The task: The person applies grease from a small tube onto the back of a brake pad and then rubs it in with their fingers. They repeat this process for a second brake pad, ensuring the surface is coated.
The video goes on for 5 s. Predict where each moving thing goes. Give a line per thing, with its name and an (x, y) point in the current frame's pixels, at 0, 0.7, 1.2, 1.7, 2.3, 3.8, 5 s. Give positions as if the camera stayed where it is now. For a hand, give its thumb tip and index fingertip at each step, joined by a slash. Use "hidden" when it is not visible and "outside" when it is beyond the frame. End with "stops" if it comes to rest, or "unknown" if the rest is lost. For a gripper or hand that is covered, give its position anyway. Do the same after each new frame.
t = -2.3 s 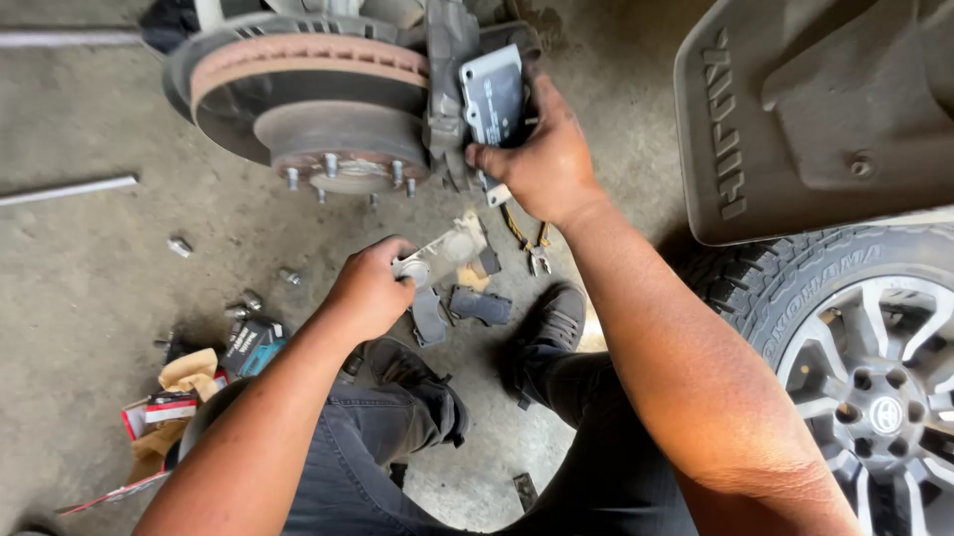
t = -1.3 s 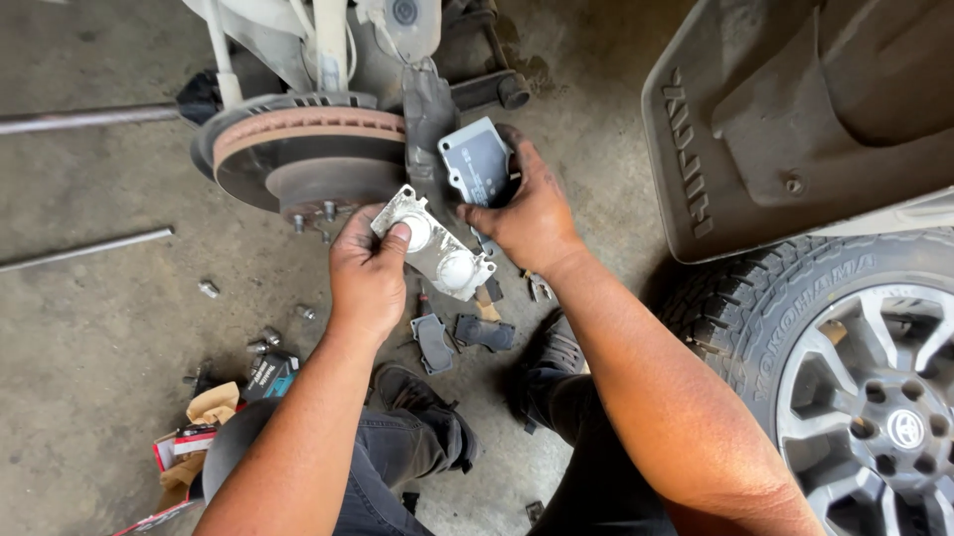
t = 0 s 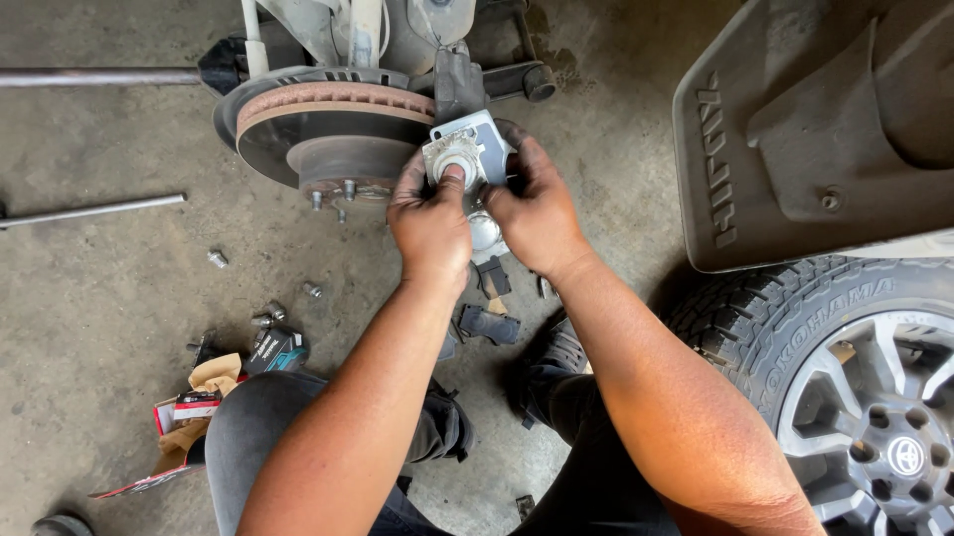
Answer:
new brake pad with dark backing: (483, 156) (478, 166) (473, 175) (473, 180) (460, 161) (513, 241) (558, 145)
silver metal brake pad shim: (465, 197) (470, 196) (475, 201) (485, 207) (493, 219) (510, 245) (556, 148)
left hand: (464, 158)/(440, 141) (460, 163)/(433, 137) (429, 174)/(462, 157) (440, 159)/(479, 152) (480, 161)/(470, 141) (512, 265)/(526, 228) (550, 214)/(509, 147)
right hand: (479, 193)/(490, 126) (474, 193)/(487, 149) (470, 194)/(484, 161) (467, 225)/(507, 157) (499, 220)/(530, 200) (496, 205)/(511, 163) (552, 148)/(541, 137)

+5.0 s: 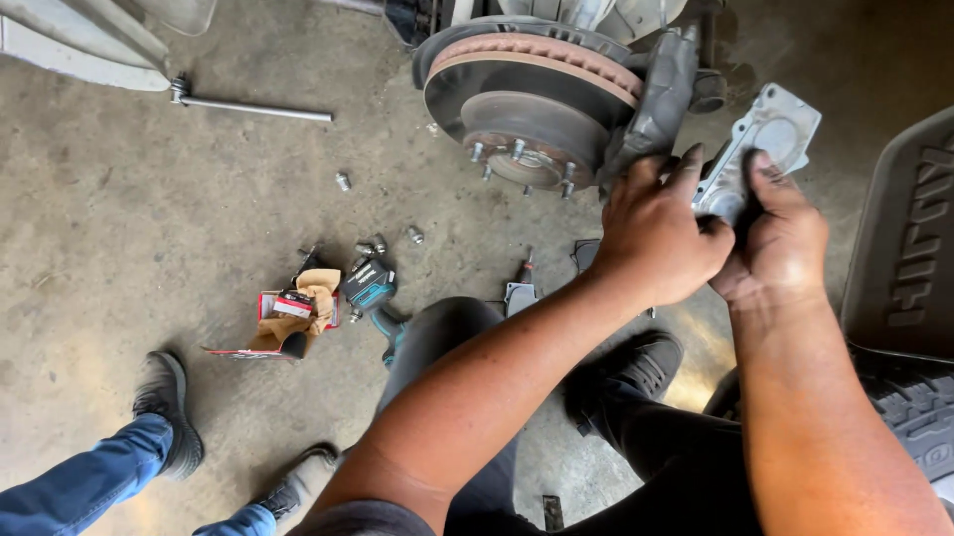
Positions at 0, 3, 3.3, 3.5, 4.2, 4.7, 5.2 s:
new brake pad with dark backing: (757, 155) hidden (610, 194) (587, 161) (702, 150) (759, 175) (746, 200)
silver metal brake pad shim: (753, 158) hidden (606, 193) (583, 158) (699, 146) (758, 173) (746, 200)
red, white and black grease packet: (292, 305) (264, 278) (239, 226) (253, 196) (466, 107) (687, 134) (726, 167)
left hand: (720, 223)/(694, 144) (304, 268)/(301, 268) (287, 217)/(279, 212) (306, 193)/(298, 185) (513, 119)/(509, 91) (688, 149)/(671, 139) (740, 190)/(733, 175)

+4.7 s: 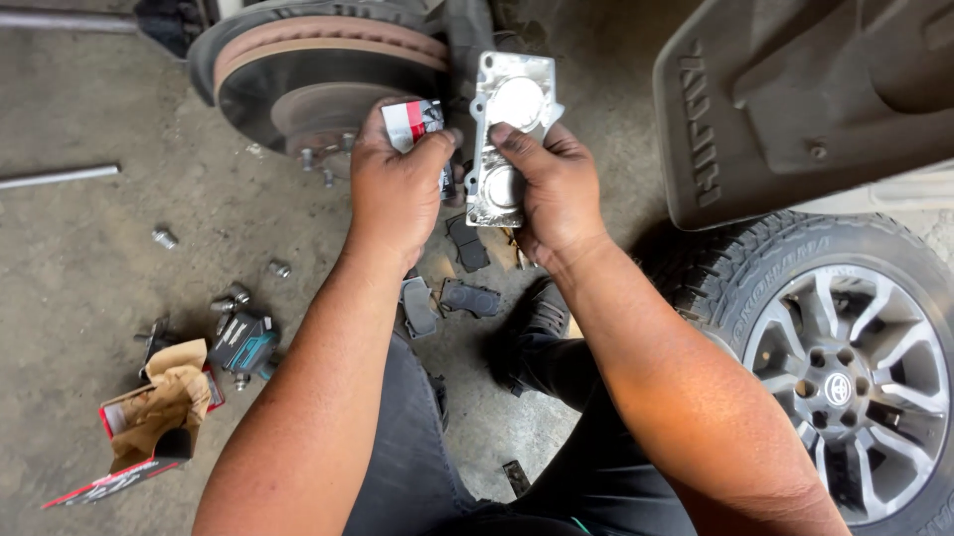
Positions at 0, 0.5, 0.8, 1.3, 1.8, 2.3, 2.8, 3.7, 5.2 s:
new brake pad with dark backing: (510, 140) (516, 162) (510, 160) (479, 136) (455, 141) (461, 136) (456, 120) (465, 186) (453, 26)
silver metal brake pad shim: (508, 138) (517, 161) (510, 160) (481, 138) (462, 144) (468, 136) (465, 146) (423, 70) (404, 69)
red, white and black grease packet: (416, 127) (457, 151) (456, 155) (425, 151) (402, 161) (406, 150) (404, 149) (407, 178) (423, 171)
left hand: (448, 132)/(430, 126) (510, 154)/(500, 142) (501, 163)/(494, 149) (475, 142)/(463, 130) (449, 150)/(432, 135) (452, 139)/(429, 116) (439, 130)/(432, 132) (433, 176)/(433, 174) (442, 177)/(437, 161)
right hand: (495, 131)/(497, 113) (510, 147)/(528, 135) (461, 198)/(517, 139) (460, 173)/(503, 132) (469, 182)/(508, 139) (493, 131)/(499, 143) (488, 140)/(494, 152) (440, 38)/(443, 8) outside

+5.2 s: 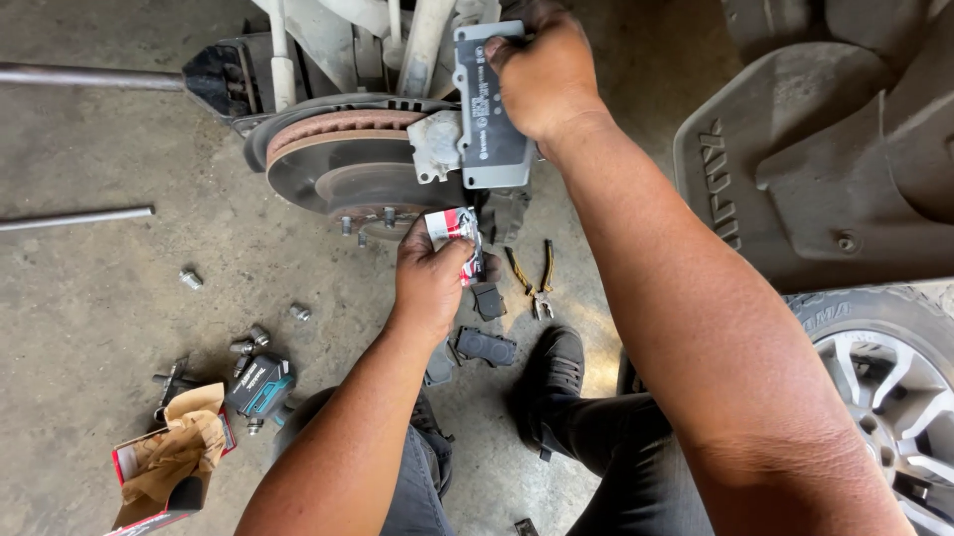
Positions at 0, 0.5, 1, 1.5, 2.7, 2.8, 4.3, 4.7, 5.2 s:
red, white and black grease packet: (455, 237) (447, 231) (466, 237) (504, 240) (516, 244) (511, 244) (532, 270) (529, 275) (522, 287)
left hand: (473, 243)/(469, 227) (469, 231)/(462, 216) (475, 245)/(478, 226) (501, 245)/(504, 235) (512, 242)/(515, 230) (515, 246)/(516, 238) (531, 248)/(536, 243) (527, 264)/(529, 261) (524, 258)/(530, 267)
right hand: (494, 42)/(487, 43) (498, 62)/(498, 55) (553, 80)/(561, 72) (537, 225)/(540, 237) (545, 240)/(550, 235) (545, 242)/(549, 231) (548, 244)/(545, 250) (541, 275)/(546, 264) (549, 267)/(570, 277)

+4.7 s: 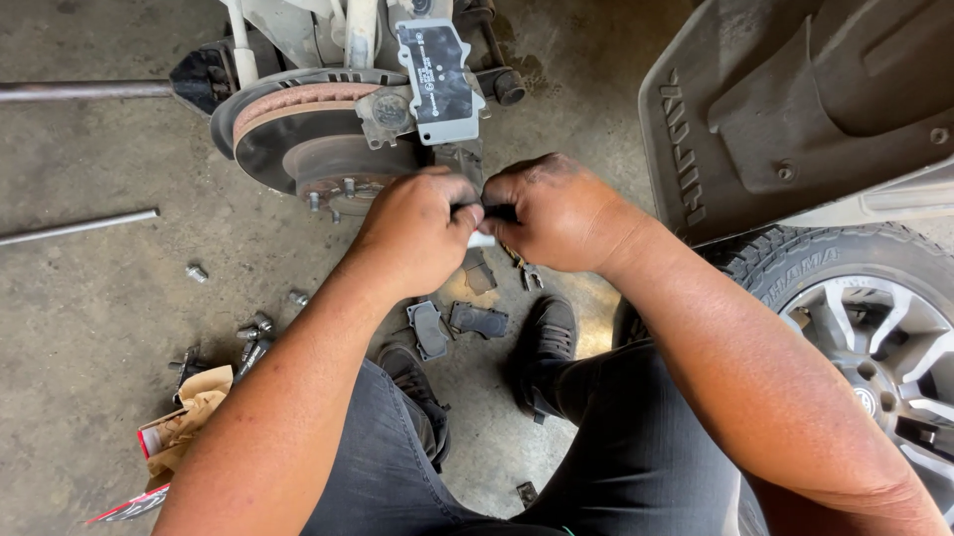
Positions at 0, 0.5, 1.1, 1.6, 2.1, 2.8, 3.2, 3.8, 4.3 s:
red, white and black grease packet: (479, 228) (468, 238) (461, 234) (476, 208) (501, 177) (487, 171) (459, 183) (461, 194) (461, 199)
left hand: (473, 217)/(478, 215) (471, 211)/(479, 220) (471, 224)/(470, 244) (467, 208)/(458, 201) (413, 158)/(404, 162) (481, 178)/(479, 180) (465, 187)/(457, 182) (456, 189)/(454, 193) (461, 186)/(460, 200)
right hand: (489, 226)/(494, 217) (489, 215)/(510, 223) (552, 151)/(561, 169) (465, 221)/(474, 203) (485, 197)/(495, 193) (477, 189)/(482, 188) (475, 182)/(482, 155) (465, 194)/(464, 171) (465, 198)/(456, 168)

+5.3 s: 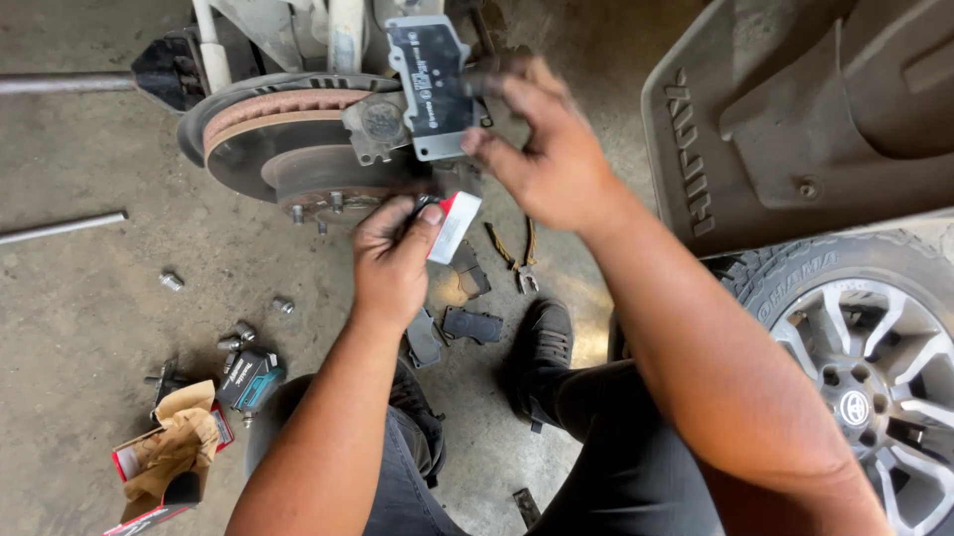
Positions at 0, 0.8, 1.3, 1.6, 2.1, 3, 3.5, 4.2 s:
red, white and black grease packet: (446, 222) (453, 210) (450, 212) (449, 215) (447, 216) (452, 218) (427, 206) (354, 101)
left hand: (433, 212)/(440, 216) (453, 206)/(448, 172) (452, 211)/(449, 172) (454, 212)/(449, 176) (451, 213)/(447, 174) (456, 215)/(443, 174) (428, 208)/(410, 185) (328, 83)/(323, 73)
right hand: (468, 139)/(464, 84) (437, 92)/(417, 60) (480, 122)/(438, 119) (455, 100)/(426, 67) (456, 127)/(423, 90) (448, 143)/(430, 77) (466, 159)/(431, 108) (440, 193)/(413, 120)

